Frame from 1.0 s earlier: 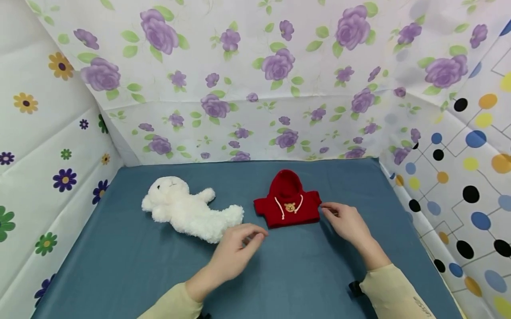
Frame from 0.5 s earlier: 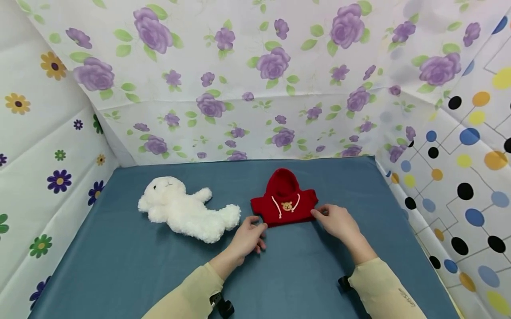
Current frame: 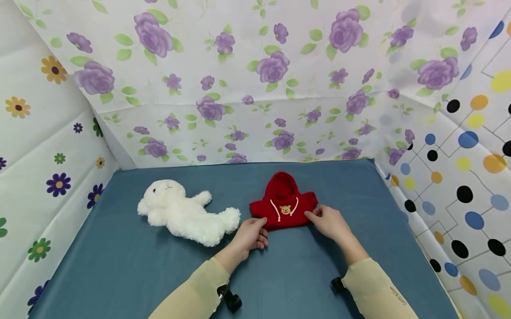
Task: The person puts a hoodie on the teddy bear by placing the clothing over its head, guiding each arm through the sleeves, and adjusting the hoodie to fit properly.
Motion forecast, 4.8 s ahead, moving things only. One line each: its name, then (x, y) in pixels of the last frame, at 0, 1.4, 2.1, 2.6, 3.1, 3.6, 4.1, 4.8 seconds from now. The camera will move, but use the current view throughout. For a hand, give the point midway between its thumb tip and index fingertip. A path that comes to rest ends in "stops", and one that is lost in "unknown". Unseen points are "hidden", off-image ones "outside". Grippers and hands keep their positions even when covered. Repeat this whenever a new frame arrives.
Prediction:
red toy hoodie: (284, 205) (287, 202) (267, 181) (218, 173) (173, 173) (165, 185) (165, 187) (178, 185)
left hand: (264, 220) (268, 209) (252, 189) (206, 187) (163, 188) (152, 203) (152, 207) (161, 206)
right hand: (306, 215) (308, 207) (289, 185) (243, 174) (204, 171) (193, 182) (192, 189) (206, 191)

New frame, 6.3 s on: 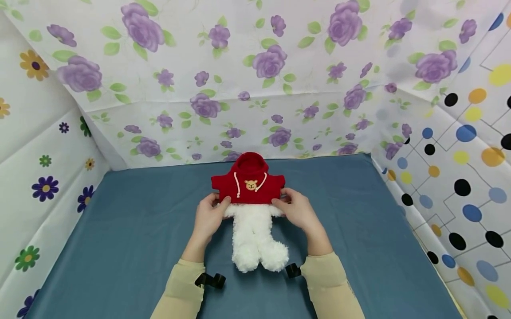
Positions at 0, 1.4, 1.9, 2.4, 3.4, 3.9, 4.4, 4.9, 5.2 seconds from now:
white teddy bear: (252, 218) (256, 220) (256, 220) (256, 220) (256, 220) (256, 220) (261, 225) stops
red toy hoodie: (250, 183) (253, 182) (252, 183) (252, 182) (255, 163) (254, 167) stops
left hand: (227, 197) (229, 195) (228, 196) (229, 193) (235, 172) (234, 183) (235, 186) stops
right hand: (272, 195) (266, 197) (266, 196) (267, 197) (270, 168) (270, 178) (270, 180) (266, 183) (263, 185)

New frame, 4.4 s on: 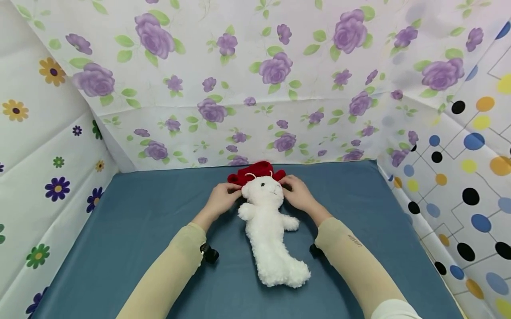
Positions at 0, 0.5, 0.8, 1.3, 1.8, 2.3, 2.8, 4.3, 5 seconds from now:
red toy hoodie: (257, 171) (257, 172) (257, 173) (256, 174) (259, 177) (259, 179) (256, 186) (254, 184) (254, 181)
left hand: (240, 189) (243, 188) (242, 190) (241, 194) (239, 197) (244, 201) (243, 204) (233, 203) (237, 197)
right hand: (274, 185) (271, 187) (267, 189) (264, 190) (264, 196) (262, 194) (264, 201) (265, 191) (264, 196)

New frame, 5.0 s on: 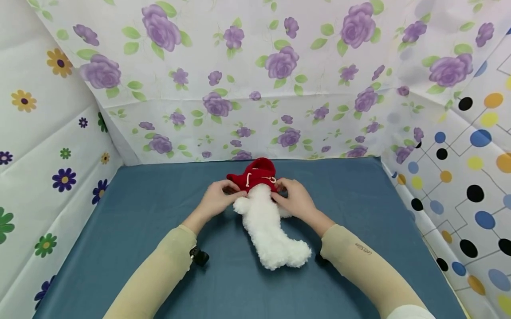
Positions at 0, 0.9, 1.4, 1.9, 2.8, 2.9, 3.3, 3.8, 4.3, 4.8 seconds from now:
white teddy bear: (262, 218) (254, 219) (255, 218) (255, 216) (253, 219) (251, 220) (249, 218) (253, 220) stops
red toy hoodie: (258, 176) (250, 186) (252, 187) (252, 187) (249, 193) (247, 193) (247, 191) (250, 194) stops
left hand: (241, 192) (235, 201) (234, 206) (235, 207) (231, 209) (230, 210) (226, 206) (232, 212) (225, 212) (230, 213)
right hand: (268, 192) (252, 196) (265, 205) (263, 204) (263, 207) (262, 205) (260, 201) (261, 203) (261, 207) (259, 208)

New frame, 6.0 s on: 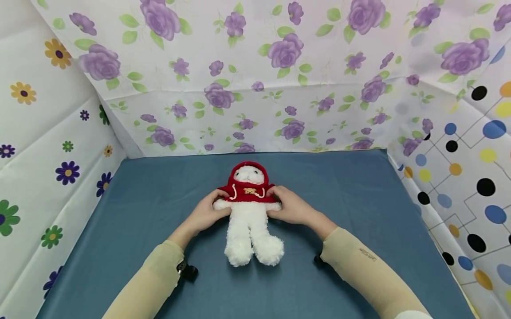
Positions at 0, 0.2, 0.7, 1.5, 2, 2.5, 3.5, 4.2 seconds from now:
left hand: (228, 201) (221, 198) (227, 203) (235, 203) (235, 203) (235, 204) (239, 207) (240, 208)
right hand: (264, 203) (272, 198) (287, 187) (277, 196) (273, 198) stops

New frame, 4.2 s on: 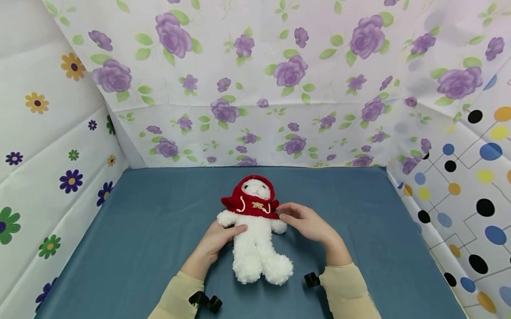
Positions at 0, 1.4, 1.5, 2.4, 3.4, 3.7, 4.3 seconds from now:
white teddy bear: (253, 229) (247, 230) (244, 229) (202, 227) (253, 228) stops
red toy hoodie: (253, 203) (250, 203) (248, 203) (216, 196) (264, 198) stops
left hand: (241, 220) (234, 216) (231, 216) (196, 205) (243, 200) (237, 212) (245, 217)
right hand: (275, 212) (279, 209) (279, 209) (280, 208) (284, 205) (280, 207) (262, 222)

